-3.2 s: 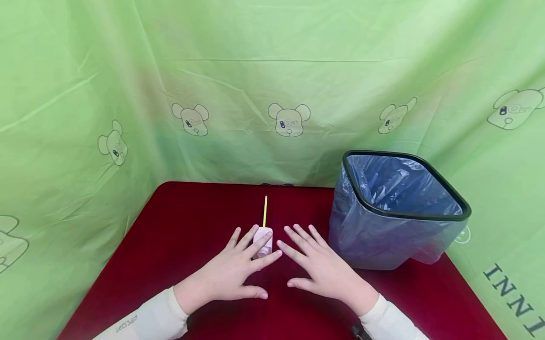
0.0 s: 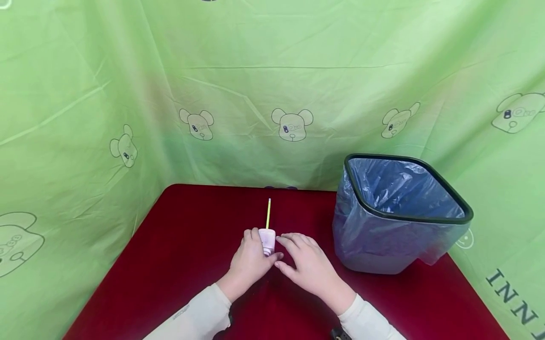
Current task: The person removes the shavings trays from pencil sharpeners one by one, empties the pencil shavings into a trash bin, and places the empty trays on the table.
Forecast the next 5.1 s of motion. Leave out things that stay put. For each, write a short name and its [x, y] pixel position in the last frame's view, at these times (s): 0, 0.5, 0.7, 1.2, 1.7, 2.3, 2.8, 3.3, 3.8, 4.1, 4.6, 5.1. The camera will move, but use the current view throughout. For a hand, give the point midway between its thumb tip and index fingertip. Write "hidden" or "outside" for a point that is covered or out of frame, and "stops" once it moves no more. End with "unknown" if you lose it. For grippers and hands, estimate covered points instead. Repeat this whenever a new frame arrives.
left hand: [274, 245] [273, 246] [271, 246] [270, 246] [270, 246] [268, 244] [264, 239] [263, 241] [265, 240] [265, 241] [268, 244] [270, 245]

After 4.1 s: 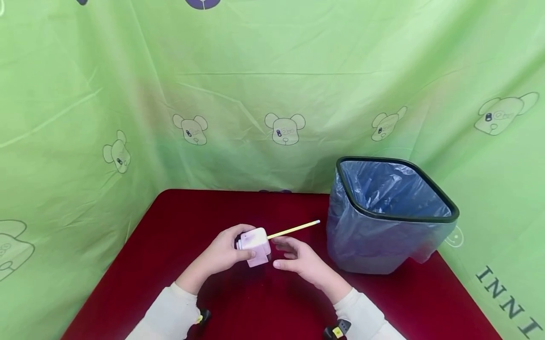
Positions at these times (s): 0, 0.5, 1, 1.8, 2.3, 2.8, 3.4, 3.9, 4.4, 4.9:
pink pencil sharpener with yellow pencil: [255, 246] [258, 249] [260, 249] [261, 249] [261, 250] [263, 252] stops
left hand: [260, 244] [263, 247] [265, 247] [267, 247] [267, 248] [267, 251] stops
right hand: [279, 252] [275, 253] [275, 256] [277, 255] [278, 256] [279, 258] [280, 260] stops

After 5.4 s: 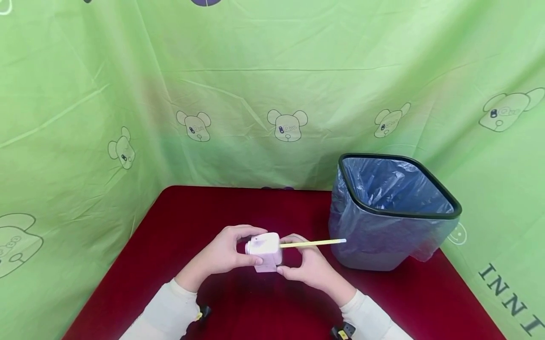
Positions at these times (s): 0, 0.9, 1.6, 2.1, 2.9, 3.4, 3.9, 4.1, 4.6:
pink pencil sharpener with yellow pencil: [265, 251] [265, 251] [265, 251] [264, 251] [262, 249] [262, 249] [257, 246] stops
left hand: [269, 249] [269, 249] [268, 249] [267, 249] [266, 248] [266, 247] [262, 244] stops

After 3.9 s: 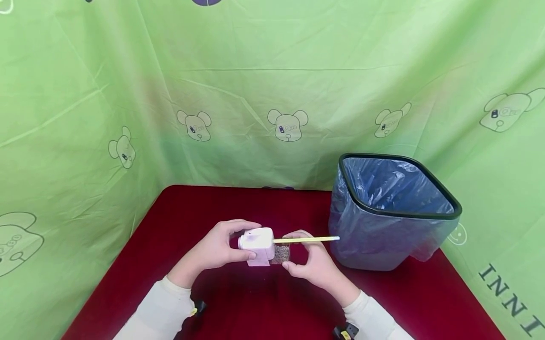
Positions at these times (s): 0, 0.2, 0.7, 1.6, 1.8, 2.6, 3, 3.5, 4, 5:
right hand: [288, 254] [289, 254] [290, 253] [295, 256] [296, 257] stops

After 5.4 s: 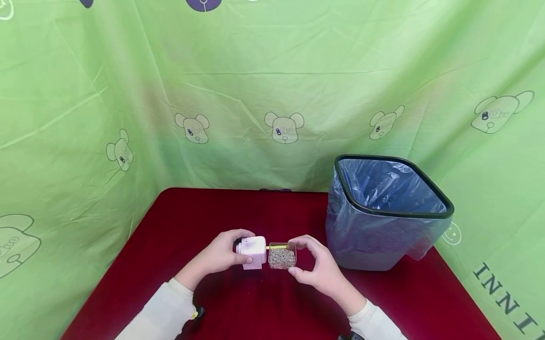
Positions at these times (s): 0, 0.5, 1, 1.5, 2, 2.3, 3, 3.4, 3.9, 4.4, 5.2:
clear shavings tray: [283, 256] [283, 256] [283, 256] [282, 255] [283, 255] [283, 254] [283, 253] [282, 251] [283, 248] [284, 246] [285, 241]
left hand: [257, 251] [258, 255] [260, 259] [260, 261] stops
right hand: [295, 258] [295, 257] [295, 258] [295, 257] [295, 257] [295, 256] [296, 255] [295, 253] [295, 250] [296, 248] [298, 243]

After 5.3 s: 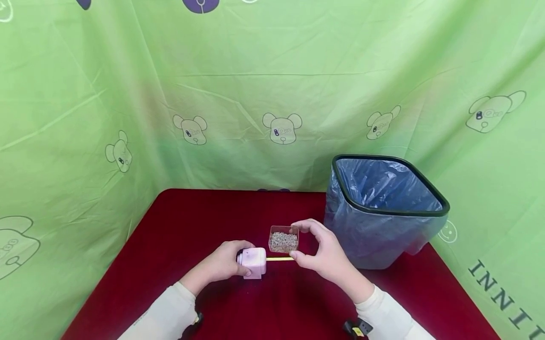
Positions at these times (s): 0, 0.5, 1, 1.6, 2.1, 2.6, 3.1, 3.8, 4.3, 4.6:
clear shavings tray: [284, 239] [282, 233] [282, 226] [285, 221] [288, 215] [290, 210] [295, 203] [303, 193] [309, 188] [313, 182]
right hand: [297, 241] [294, 235] [295, 228] [299, 223] [302, 217] [304, 211] [310, 204] [318, 193] [323, 187] [328, 182]

